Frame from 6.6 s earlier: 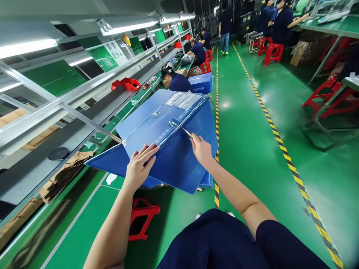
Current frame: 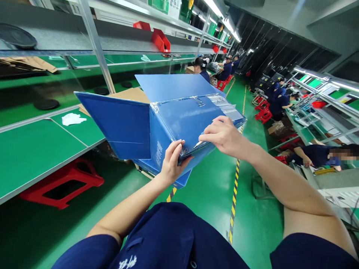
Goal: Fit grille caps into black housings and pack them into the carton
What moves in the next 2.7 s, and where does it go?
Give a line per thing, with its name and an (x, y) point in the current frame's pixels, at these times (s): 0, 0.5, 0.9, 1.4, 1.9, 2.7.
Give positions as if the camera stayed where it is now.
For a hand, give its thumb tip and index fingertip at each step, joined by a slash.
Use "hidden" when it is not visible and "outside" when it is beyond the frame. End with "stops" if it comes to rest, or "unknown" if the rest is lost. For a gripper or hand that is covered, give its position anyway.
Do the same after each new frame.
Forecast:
blue corrugated plastic box: (171, 123) (173, 120) (171, 119) (177, 117) (183, 114) (197, 126)
small metal cutting tool: (199, 144) (204, 137) (200, 138) (210, 134) (231, 124) (271, 115)
left hand: (191, 157)/(181, 147) (191, 156)/(182, 147) (191, 157)/(184, 148) (190, 156)/(185, 146) (190, 155)/(188, 143) (192, 153)/(193, 142)
right hand: (207, 136)/(198, 141) (207, 129)/(203, 135) (204, 132)/(198, 138) (213, 129)/(210, 134) (234, 121)/(228, 127) (262, 105)/(260, 107)

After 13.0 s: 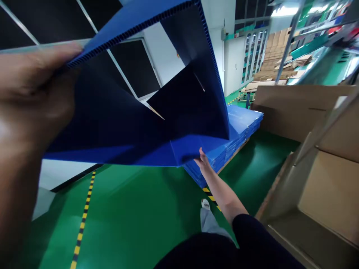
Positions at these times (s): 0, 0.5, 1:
blue corrugated plastic box: (151, 97) (181, 117) (171, 107)

